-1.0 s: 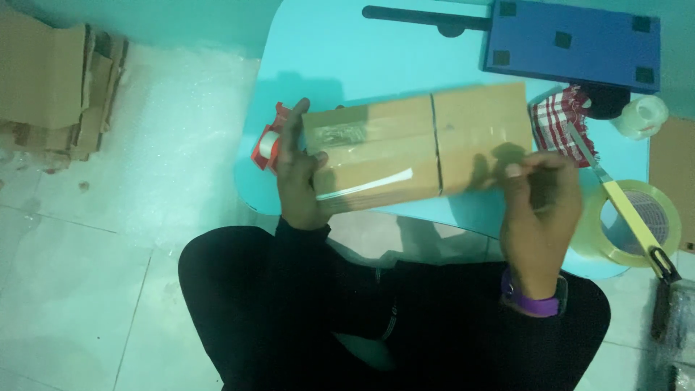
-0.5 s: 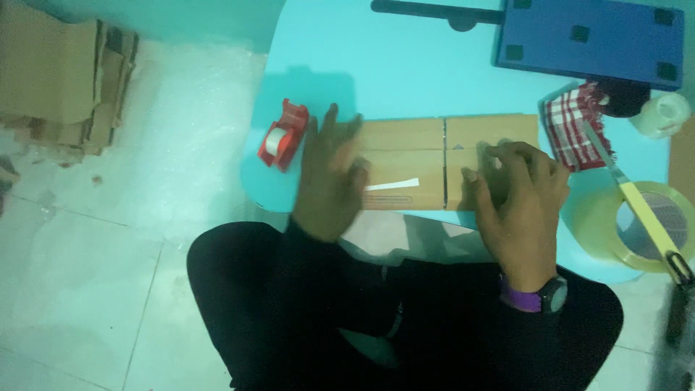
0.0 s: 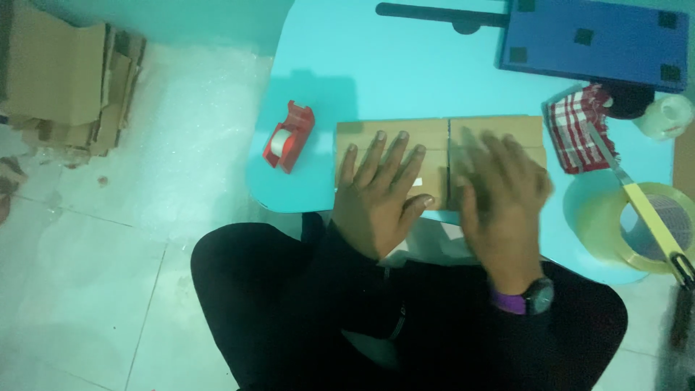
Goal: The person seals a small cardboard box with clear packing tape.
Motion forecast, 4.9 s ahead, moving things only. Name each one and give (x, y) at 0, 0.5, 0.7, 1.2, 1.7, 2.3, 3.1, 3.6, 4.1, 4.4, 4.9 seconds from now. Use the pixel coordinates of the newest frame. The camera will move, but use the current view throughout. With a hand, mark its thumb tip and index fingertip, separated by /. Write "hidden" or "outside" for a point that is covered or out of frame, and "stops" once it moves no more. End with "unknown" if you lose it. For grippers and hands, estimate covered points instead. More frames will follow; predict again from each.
flat brown cardboard box: (440, 163) (440, 161) (437, 157) (417, 164) stops
red tape dispenser: (288, 138) (288, 138) (288, 138) (288, 138) (288, 138) (288, 138) (295, 138) (409, 220) (519, 182) stops
left hand: (433, 198)/(423, 150) (434, 197)/(424, 150) (424, 191)/(406, 141) (399, 214)/(382, 164) (387, 194)/(381, 156) (396, 186)/(382, 145) (300, 162)/(276, 131) (384, 238)/(386, 210) (385, 209)/(385, 165) (379, 189)/(361, 167) (375, 196)/(376, 155)
right hand: (464, 184)/(469, 146) (433, 179)/(441, 153) (442, 172)/(451, 154) (465, 172)/(477, 152) (448, 180)/(463, 151) (448, 182)/(466, 150) (449, 184)/(466, 150) (429, 254)/(431, 214) (510, 213)/(542, 203) (601, 255)/(627, 240) (655, 254)/(668, 237)

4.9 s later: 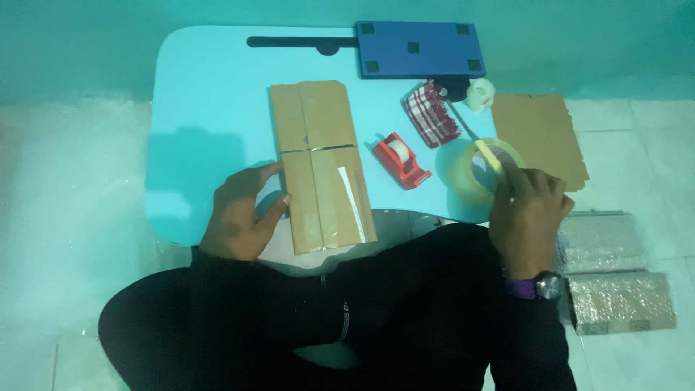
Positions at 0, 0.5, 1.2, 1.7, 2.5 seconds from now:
yellow utility knife: (492, 160) (472, 177) (470, 201) (450, 184) (516, 152)
right hand: (499, 186)/(502, 171) (482, 189)/(448, 213) (493, 201)/(428, 216) (461, 183)/(427, 218) (524, 177)/(522, 151)

